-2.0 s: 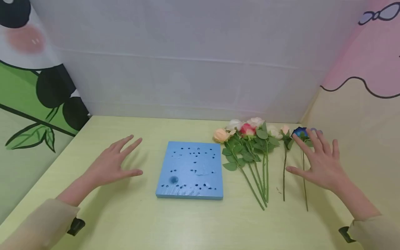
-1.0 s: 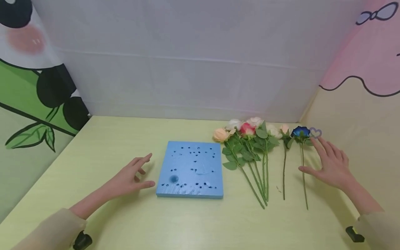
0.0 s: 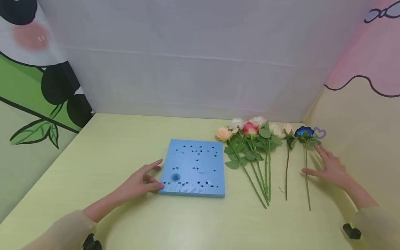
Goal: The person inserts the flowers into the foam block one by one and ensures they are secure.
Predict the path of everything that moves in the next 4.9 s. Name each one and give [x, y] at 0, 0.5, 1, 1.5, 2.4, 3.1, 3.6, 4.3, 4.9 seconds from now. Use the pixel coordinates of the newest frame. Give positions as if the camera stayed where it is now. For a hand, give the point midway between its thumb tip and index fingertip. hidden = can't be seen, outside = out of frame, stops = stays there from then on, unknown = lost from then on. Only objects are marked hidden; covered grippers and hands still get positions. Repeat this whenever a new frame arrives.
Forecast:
blue rose: [306, 146] [306, 146] [307, 147] [303, 146] [305, 120] [276, 97] [245, 89] [200, 89] [184, 86]
right hand: [302, 156] [299, 157] [299, 158] [298, 158] [292, 141] [261, 123] [231, 114] [190, 112] [173, 110]

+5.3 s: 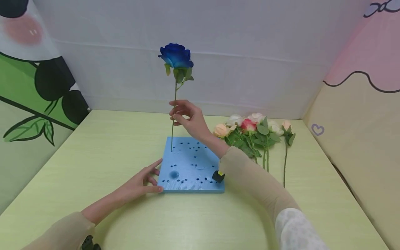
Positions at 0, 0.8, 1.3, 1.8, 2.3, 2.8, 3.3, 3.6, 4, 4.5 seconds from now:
blue rose: [176, 85] [169, 89] [169, 90] [171, 94] [169, 95] [170, 96] [166, 95] stops
right hand: [167, 110] [162, 113] [162, 115] [164, 118] [163, 119] [163, 118] [168, 115] [176, 114] [190, 114] [215, 115]

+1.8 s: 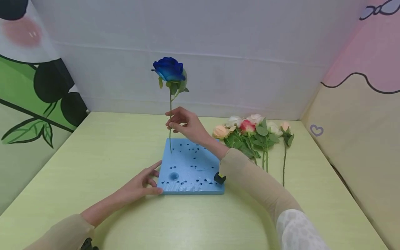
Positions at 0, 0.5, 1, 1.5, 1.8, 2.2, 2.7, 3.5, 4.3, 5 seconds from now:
right hand: [163, 120] [162, 121] [163, 120] [167, 117] [176, 116] [189, 115] [214, 117] [265, 131] [283, 145] [281, 154]

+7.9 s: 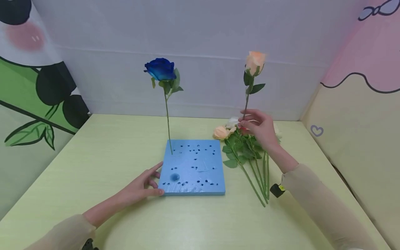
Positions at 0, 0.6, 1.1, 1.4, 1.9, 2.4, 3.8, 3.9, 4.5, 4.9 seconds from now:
peach rosebud with dark stem: [248, 97] [221, 93] [211, 90] [203, 91] [192, 94] [186, 97] [182, 103] [182, 103] [182, 103] [178, 106]
right hand: [235, 117] [210, 114] [201, 113] [195, 113] [185, 115] [178, 119] [175, 124] [175, 124] [175, 125] [173, 129]

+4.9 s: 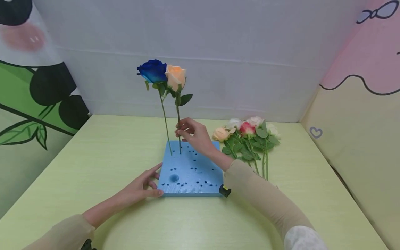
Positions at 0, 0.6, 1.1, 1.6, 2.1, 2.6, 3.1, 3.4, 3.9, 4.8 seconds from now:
right hand: [172, 129] [173, 129] [173, 130] [173, 130] [174, 130] [173, 129] [173, 128] [175, 128] [182, 130] [205, 136]

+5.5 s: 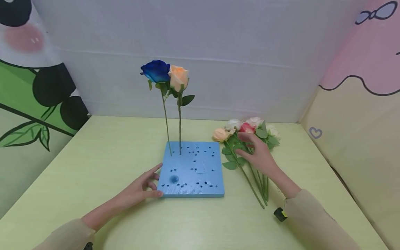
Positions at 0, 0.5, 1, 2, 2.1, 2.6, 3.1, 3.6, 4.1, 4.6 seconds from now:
pale pink leafy rose: [262, 135] [262, 135] [262, 135] [262, 135] [262, 135] [262, 136] [262, 135] [261, 135] [266, 122] [259, 98]
right hand: [231, 142] [251, 144] [260, 147] [260, 156] [260, 156] [259, 157] [260, 155] [261, 154] [262, 142] [249, 120]

